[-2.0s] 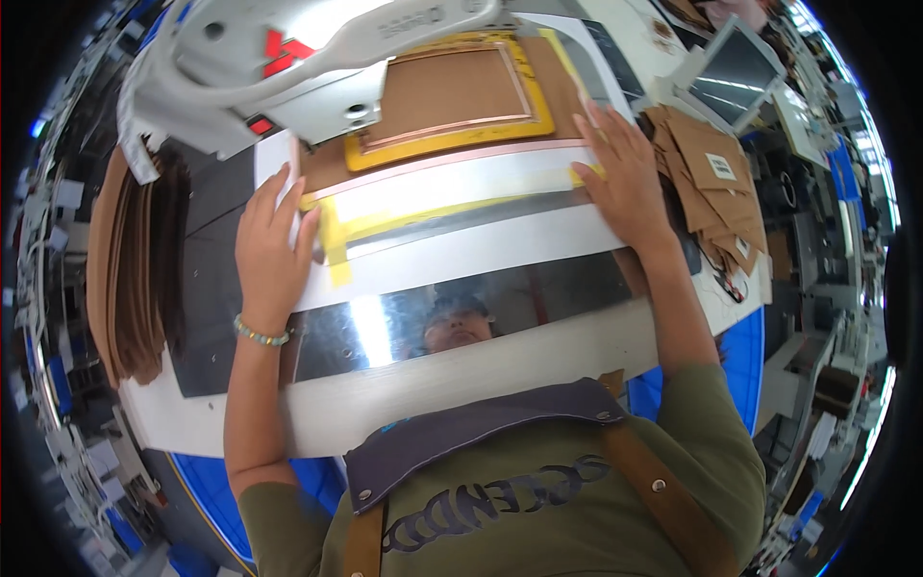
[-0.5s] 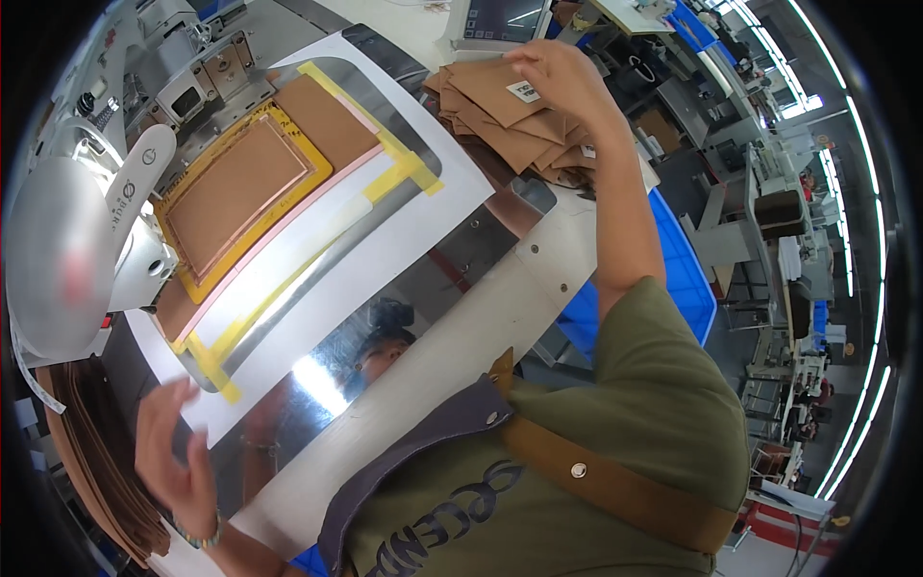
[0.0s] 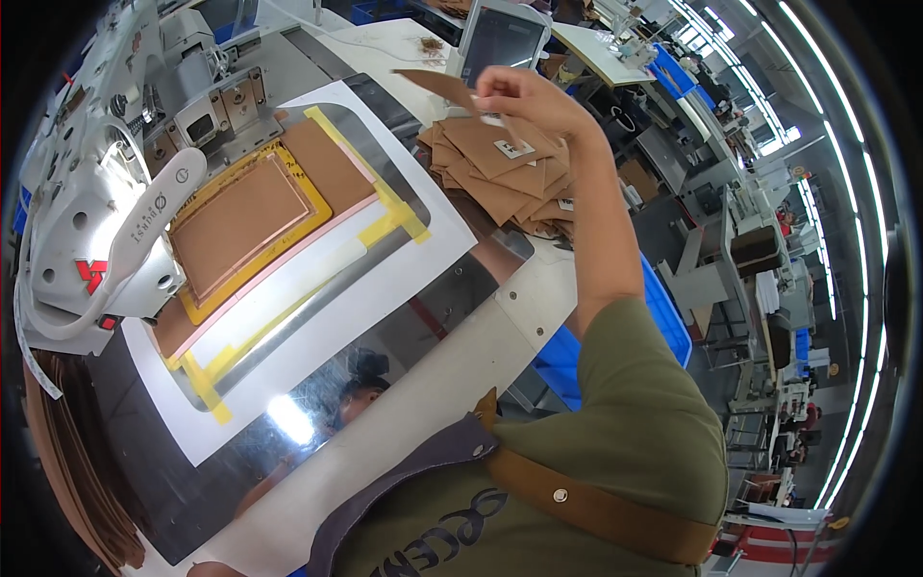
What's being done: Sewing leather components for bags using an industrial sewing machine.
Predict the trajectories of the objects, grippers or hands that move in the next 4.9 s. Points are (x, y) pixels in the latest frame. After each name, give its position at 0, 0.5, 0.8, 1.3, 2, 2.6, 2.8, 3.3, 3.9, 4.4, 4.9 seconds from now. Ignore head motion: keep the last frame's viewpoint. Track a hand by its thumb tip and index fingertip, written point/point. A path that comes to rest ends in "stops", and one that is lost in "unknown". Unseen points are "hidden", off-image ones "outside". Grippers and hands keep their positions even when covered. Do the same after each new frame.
small brown pocket piece with white label: (440, 88) (220, 227) (230, 233) (223, 238) (244, 204) (245, 203) (243, 202) (243, 197) (248, 203) (265, 256) (272, 281)
right hand: (476, 108)/(483, 108) (227, 208)/(223, 213) (239, 215)/(231, 218) (232, 228)/(223, 229) (226, 273)/(203, 288) (232, 274)/(205, 291) (226, 272)/(201, 289) (219, 271)/(202, 292) (218, 261)/(194, 274) (232, 283)/(210, 298) (315, 227)/(296, 227)

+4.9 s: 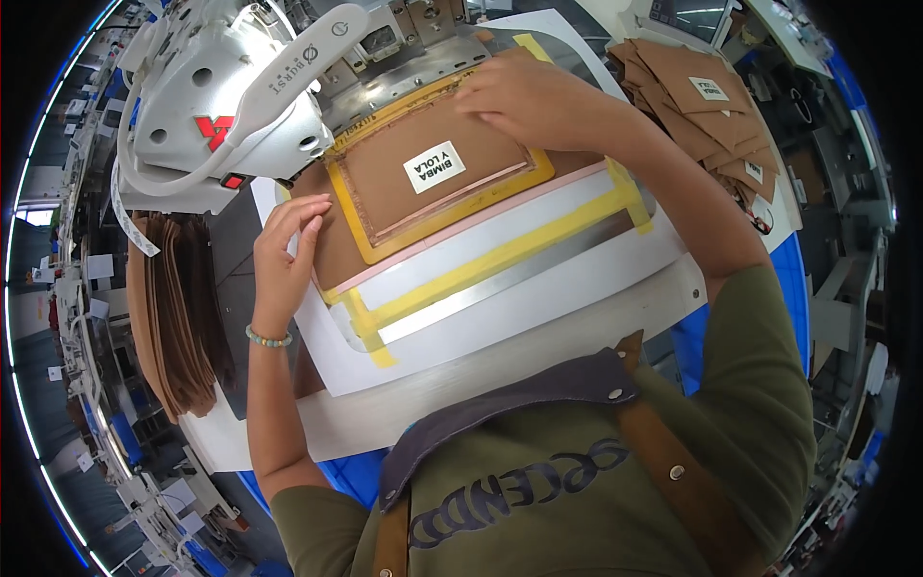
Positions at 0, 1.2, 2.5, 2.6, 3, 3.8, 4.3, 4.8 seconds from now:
small brown pocket piece with white label: (431, 162) (425, 160) (355, 187) (346, 193) (317, 216) (300, 231) (297, 231) (287, 217)
left hand: (316, 221)/(322, 207) (387, 212)/(384, 169) (388, 212)/(379, 175) (387, 213)/(378, 176) (376, 213)/(364, 176) (343, 265)/(344, 223) (363, 272)/(366, 224) (348, 252)/(362, 216)
right hand: (489, 115)/(466, 111) (508, 123)/(477, 106) (436, 152)/(408, 141) (430, 155)/(401, 143) (395, 169)/(368, 158) (415, 197)/(385, 202) (403, 239)/(372, 237) (406, 229)/(370, 226)

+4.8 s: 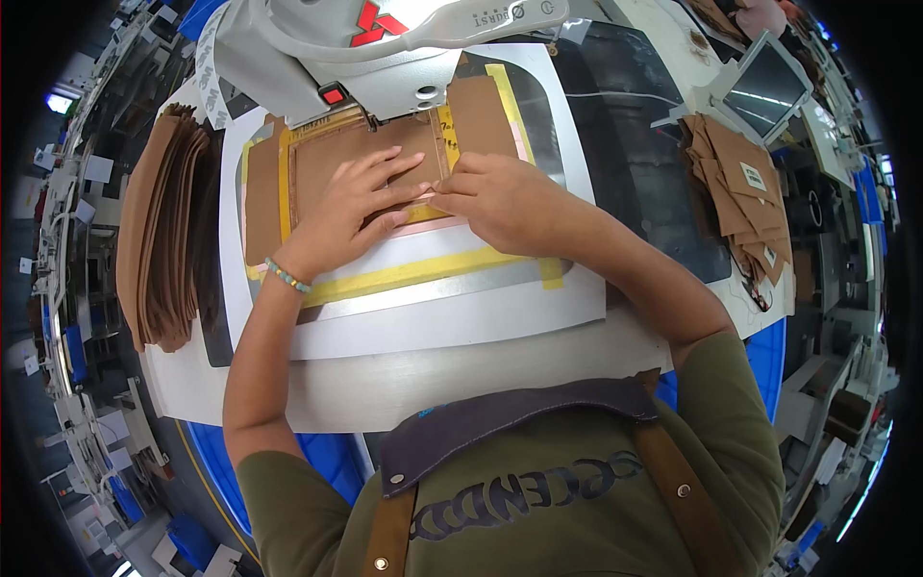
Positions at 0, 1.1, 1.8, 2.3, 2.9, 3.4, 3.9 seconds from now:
small brown pocket piece with white label: (361, 159) (372, 120) (362, 129) (362, 129) (435, 100) (199, 328) (295, 455)
large brown bag panel: (372, 164) (372, 164) (372, 164) (372, 164) (458, 96) (199, 304) (287, 464)
left hand: (400, 219)/(425, 188) (371, 165)/(384, 141) (263, 171)/(252, 148) (321, 146)/(318, 125) (293, 125)/(299, 126) (163, 429)/(135, 409) (305, 499)/(289, 490)
right hand: (467, 215)/(434, 200) (479, 165)/(459, 152) (484, 195)/(458, 187) (488, 194)/(484, 174) (532, 173)/(539, 169) (530, 166)/(530, 157) (530, 156)/(531, 155)

